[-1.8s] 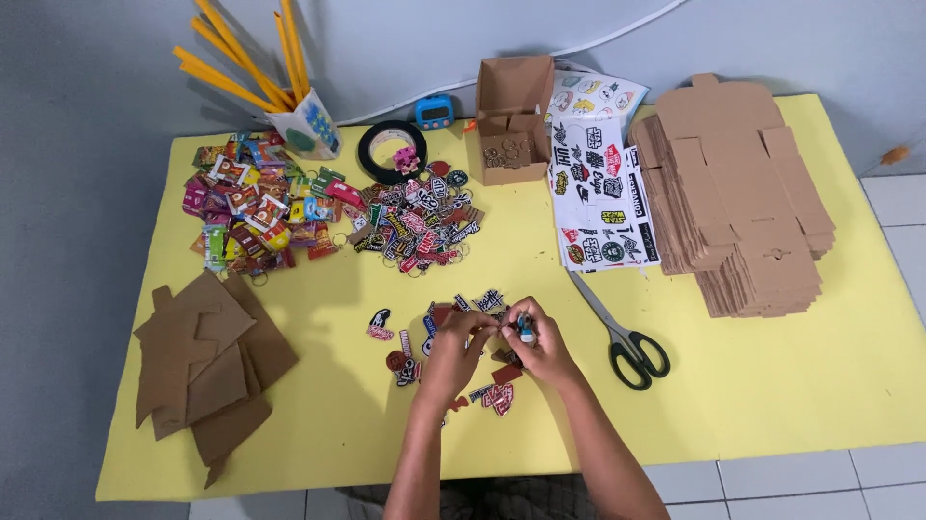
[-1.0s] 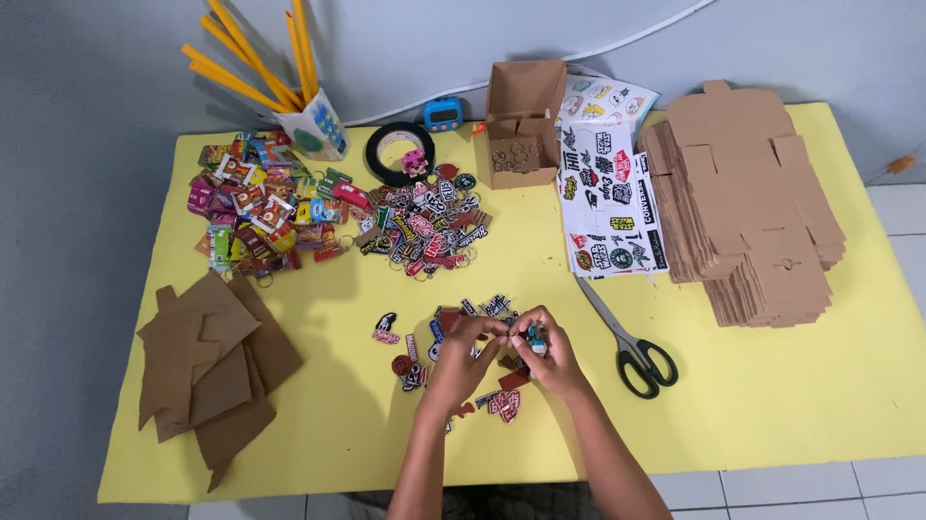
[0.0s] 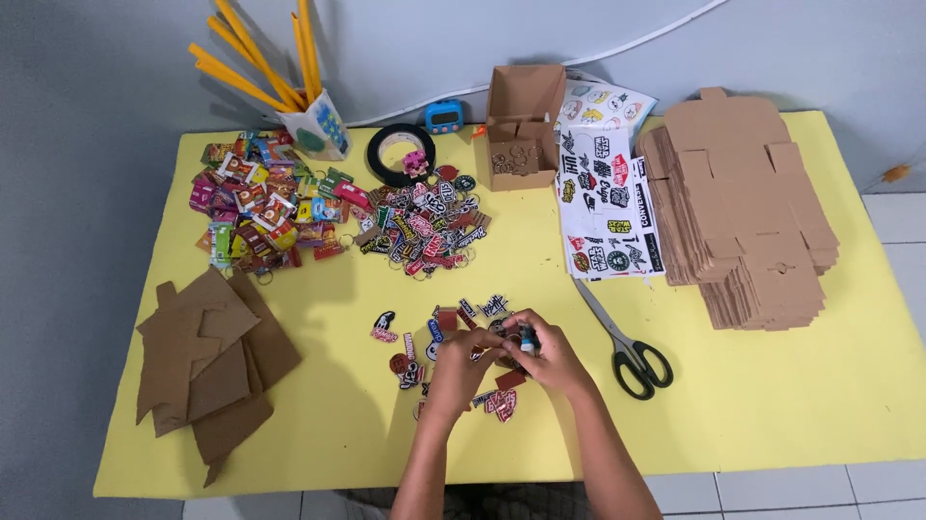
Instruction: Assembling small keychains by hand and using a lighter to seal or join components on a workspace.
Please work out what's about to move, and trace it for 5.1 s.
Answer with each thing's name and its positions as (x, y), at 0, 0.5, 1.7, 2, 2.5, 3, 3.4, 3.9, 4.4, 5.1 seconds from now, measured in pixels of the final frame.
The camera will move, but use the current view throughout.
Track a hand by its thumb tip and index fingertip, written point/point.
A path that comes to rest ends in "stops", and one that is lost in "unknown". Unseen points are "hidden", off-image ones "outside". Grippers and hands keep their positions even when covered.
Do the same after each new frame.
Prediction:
small blue-handled pliers: (527, 339) (530, 338) (526, 345) (522, 350) (521, 349) (520, 352) (519, 354) (513, 347) stops
metal key ring with chain: (503, 339) (503, 335) (495, 336) (492, 339) (491, 335) (492, 338) (489, 337) (478, 338) stops
left hand: (501, 349)/(503, 339) (496, 340)/(497, 329) (489, 340)/(487, 335) (489, 340)/(490, 332) (489, 338)/(492, 333) (491, 348)/(491, 343) (485, 343)/(487, 338) (477, 340)/(481, 337) stops
right hand: (504, 347)/(504, 330) (509, 344)/(506, 335) (498, 342)/(498, 333) (493, 344)/(496, 342) (499, 340)/(498, 337) (498, 342)/(497, 340) (494, 348)/(496, 341) (493, 353)/(503, 319) (512, 358)/(503, 309) (507, 356)/(496, 314)

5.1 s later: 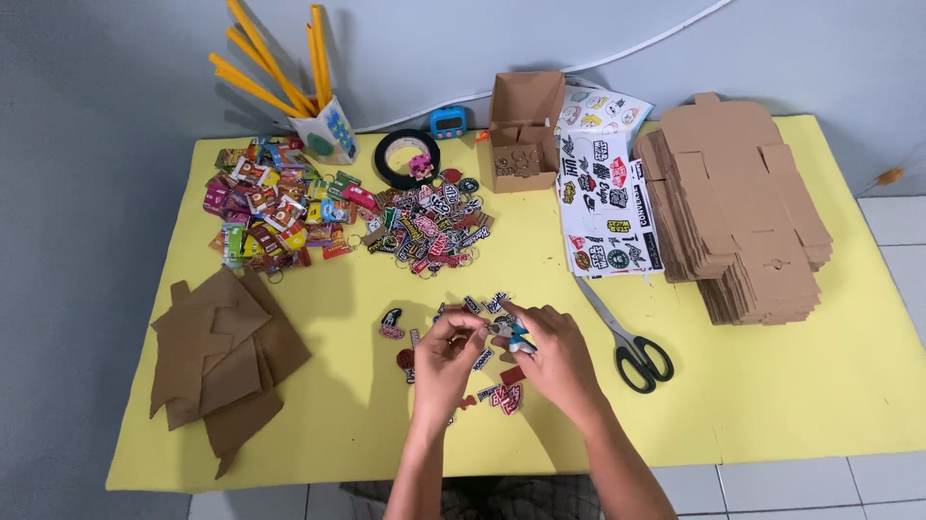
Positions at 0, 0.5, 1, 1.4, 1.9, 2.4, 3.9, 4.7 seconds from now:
small blue-handled pliers: (514, 335) (515, 338) (515, 342) (517, 349) (521, 354) (529, 341) (541, 327) (528, 347)
metal key ring with chain: (486, 328) (484, 332) (483, 339) (485, 350) (486, 357) (494, 339) (510, 317) (504, 333)
black-and-white lettered charm: (498, 302) (498, 302) (498, 302) (498, 302) (498, 302) (498, 302) (482, 313) (479, 327)
left hand: (485, 334)/(483, 324) (481, 333)/(479, 326) (481, 342)/(462, 332) (478, 350)/(459, 340) (485, 354)/(464, 348) (495, 338)/(485, 322) (500, 325)/(507, 312) (491, 341)/(481, 329)
right hand: (511, 347)/(501, 305) (502, 349)/(497, 306) (518, 352)/(504, 309) (524, 354)/(502, 310) (538, 349)/(504, 313) (533, 333)/(513, 307) (525, 328)/(523, 300) (510, 357)/(500, 347)

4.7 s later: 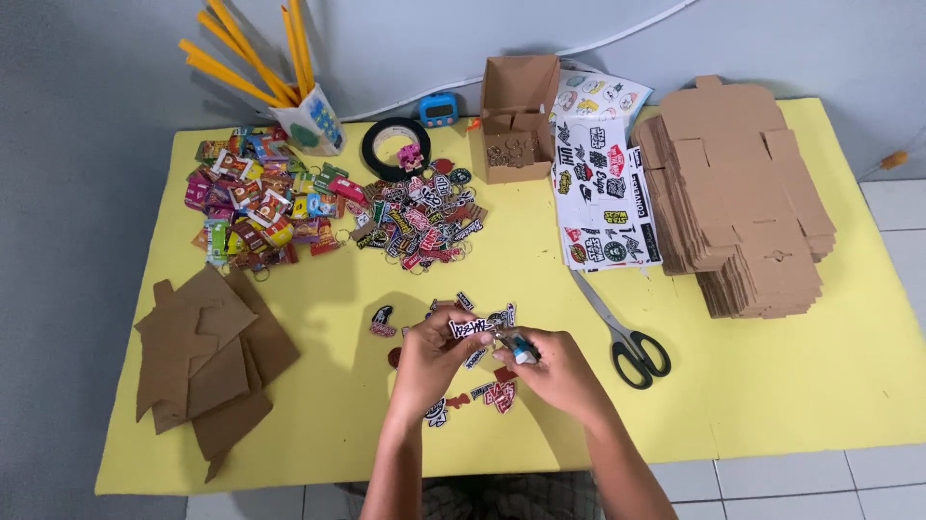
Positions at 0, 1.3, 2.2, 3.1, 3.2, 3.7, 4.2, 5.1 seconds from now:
small blue-handled pliers: (521, 348) (521, 359) (518, 368) (526, 377) (526, 377) (524, 381) (524, 376) (526, 362)
metal key ring with chain: (496, 334) (494, 345) (495, 356) (493, 373) (492, 373) (489, 377) (483, 363) (497, 352)
black-and-white lettered charm: (470, 328) (469, 342) (470, 355) (467, 378) (466, 378) (465, 380) (459, 354) (467, 343)
left hand: (483, 343)/(473, 329) (486, 343)/(493, 334) (476, 347)/(490, 354) (474, 379)/(481, 376) (473, 378)/(477, 375) (477, 380)/(477, 375) (478, 353)/(477, 349) (480, 352)/(485, 350)
right hand: (503, 359)/(493, 349) (494, 375)/(498, 383) (495, 383)/(490, 374) (521, 369)/(509, 337) (527, 370)/(509, 337) (542, 375)/(508, 337) (531, 378)/(510, 337) (496, 371)/(489, 353)

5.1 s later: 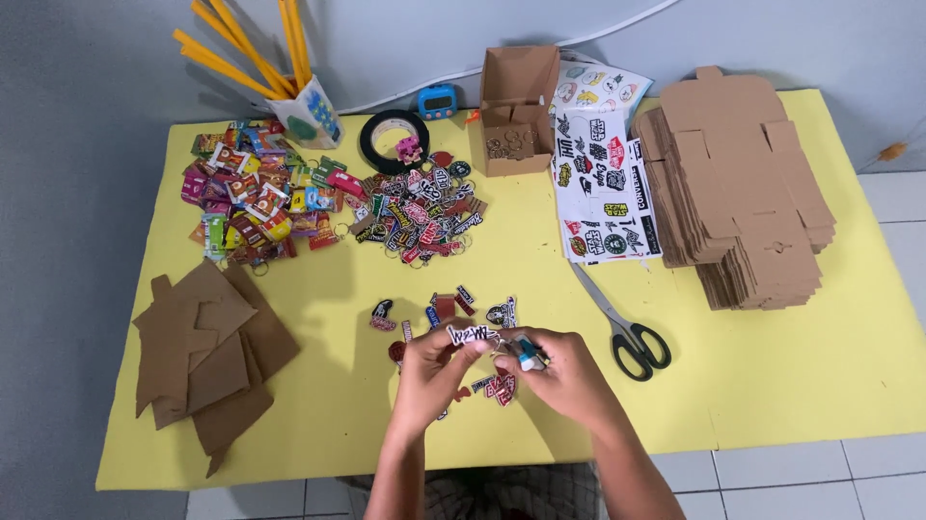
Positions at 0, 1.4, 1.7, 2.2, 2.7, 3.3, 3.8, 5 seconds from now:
black-and-white lettered charm: (469, 335) (470, 318) (471, 319) (472, 323) (475, 326) (476, 315) (482, 321) (475, 336)
right hand: (498, 363)/(491, 345) (495, 354)/(487, 335) (492, 357)/(480, 337) (489, 363)/(497, 370) (493, 368)/(495, 371) (500, 368)/(496, 369) (485, 377)/(495, 385) (522, 347)/(508, 314)

